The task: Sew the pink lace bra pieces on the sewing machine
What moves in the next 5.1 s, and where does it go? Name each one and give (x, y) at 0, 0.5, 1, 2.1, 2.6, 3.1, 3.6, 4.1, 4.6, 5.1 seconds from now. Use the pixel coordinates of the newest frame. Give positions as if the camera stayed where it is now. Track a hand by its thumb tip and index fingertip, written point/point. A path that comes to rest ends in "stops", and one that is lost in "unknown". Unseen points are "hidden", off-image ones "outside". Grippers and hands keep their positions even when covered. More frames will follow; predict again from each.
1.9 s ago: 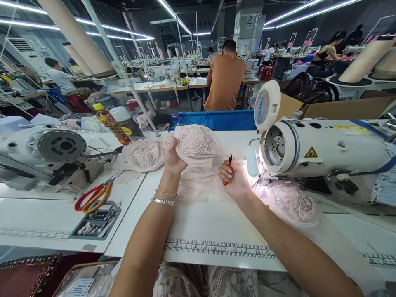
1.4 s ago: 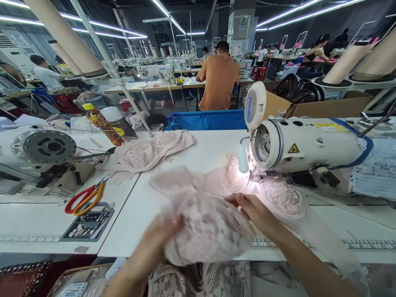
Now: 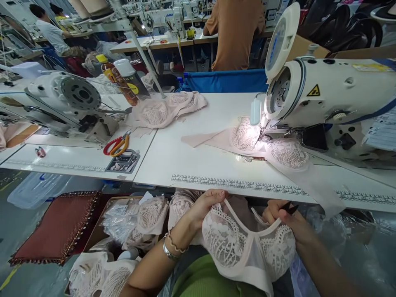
black thread snips: (289, 209) hidden hidden (316, 226) (338, 229) (310, 230) (323, 221) (320, 218) (318, 216) (292, 208)
pink lace bra piece: (249, 246) (246, 252) (284, 241) (258, 222) (267, 223) (269, 234) (274, 234) (279, 235) (280, 236) (276, 234)
left hand: (226, 192)/(221, 207) (240, 194)/(232, 208) (288, 265)/(284, 232) (235, 198)/(236, 199) (247, 210)/(244, 203) (282, 219)/(268, 224) (284, 220)/(272, 226) (272, 219)/(272, 223) (286, 212)/(283, 220) (291, 211)/(289, 218)
right hand: (280, 209)/(284, 223) (280, 258)/(264, 249) unknown

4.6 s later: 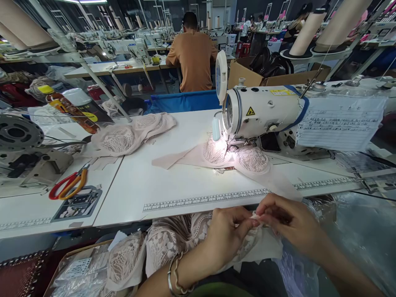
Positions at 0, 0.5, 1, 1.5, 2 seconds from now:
black thread snips: (277, 216) (257, 214) (254, 209) (255, 209) (266, 212)
left hand: (255, 218)/(255, 227) (257, 217)/(258, 224) (255, 216)/(255, 226) (254, 216)/(256, 226) (250, 216)/(247, 211)
right hand: (259, 210)/(263, 219) (253, 213)/(252, 214) (253, 206)/(252, 209) (252, 205)/(253, 209) (251, 206)/(257, 217)

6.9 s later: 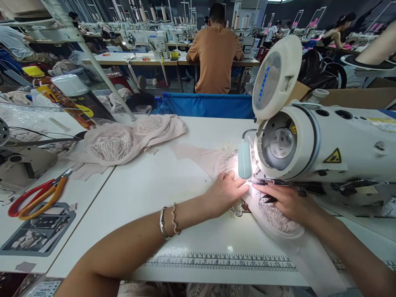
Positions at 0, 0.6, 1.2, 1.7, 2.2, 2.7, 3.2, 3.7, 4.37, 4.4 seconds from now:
black thread snips: (270, 199) (269, 192) (270, 200) (268, 201) (266, 202) (272, 207) (268, 206) (271, 209) stops
pink lace bra piece: (254, 195) (253, 195) (254, 196) (257, 198) (248, 195) (249, 205) (239, 199) (236, 186) (236, 179) (236, 179)
left hand: (238, 190)/(241, 191) (237, 186)/(239, 191) (257, 217)/(252, 194) (244, 202)/(253, 192) (238, 183)/(243, 189) (248, 202)/(243, 209) (243, 192)/(248, 194) (242, 190)/(244, 194) stops
right hand: (276, 197)/(253, 187) (264, 191)/(264, 191) (278, 198)/(254, 188) unknown

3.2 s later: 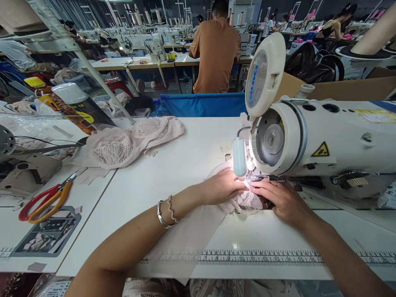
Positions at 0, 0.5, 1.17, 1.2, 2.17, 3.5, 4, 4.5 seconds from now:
black thread snips: (266, 202) (269, 205) (271, 207) (271, 207) (273, 207) hidden hidden hidden
pink lace bra piece: (235, 196) (231, 184) (230, 177) (230, 177) (227, 172) (219, 155) stops
left hand: (241, 190)/(246, 192) (240, 187)/(243, 192) (237, 189)/(241, 195) (238, 189)/(243, 194) (238, 191)/(249, 191) (132, 154)/(127, 147) (90, 155)/(104, 155) (166, 190)/(177, 175)
right hand: (278, 195)/(250, 192) (277, 195)/(250, 192) (273, 194)/(252, 194) (274, 194)/(251, 194) (275, 195)/(258, 198) unknown

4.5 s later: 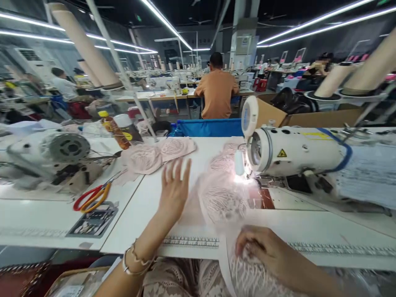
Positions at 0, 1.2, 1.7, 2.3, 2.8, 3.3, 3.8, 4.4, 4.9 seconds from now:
black thread snips: hidden (236, 222) (223, 240) (234, 232) (251, 234) (259, 194) (260, 199) (254, 203) (254, 204)
pink lace bra piece: (232, 227) (231, 220) (221, 225) (221, 227) (241, 232) (265, 228) (262, 230) stops
right hand: (246, 242)/(243, 260) (230, 223)/(238, 229) (215, 245)/(232, 252) (230, 234)/(245, 247) (259, 235)/(254, 243) (257, 192)/(256, 193) (259, 196)/(259, 199) (261, 198)/(248, 188) (264, 200)/(249, 190)

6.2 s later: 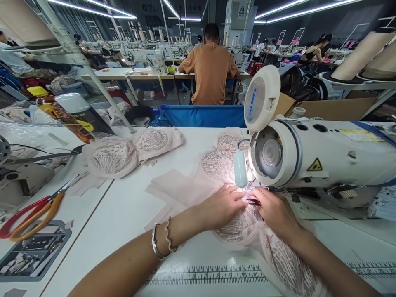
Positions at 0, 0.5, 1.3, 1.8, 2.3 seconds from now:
black thread snips: (254, 202) (274, 245) (266, 213) (266, 210) hidden
pink lace bra piece: (257, 233) (253, 239) (256, 225) (256, 222) (258, 218)
right hand: (260, 200)/(251, 201) (272, 228)/(272, 240) (275, 208)/(251, 196) (274, 205)/(248, 198) unknown

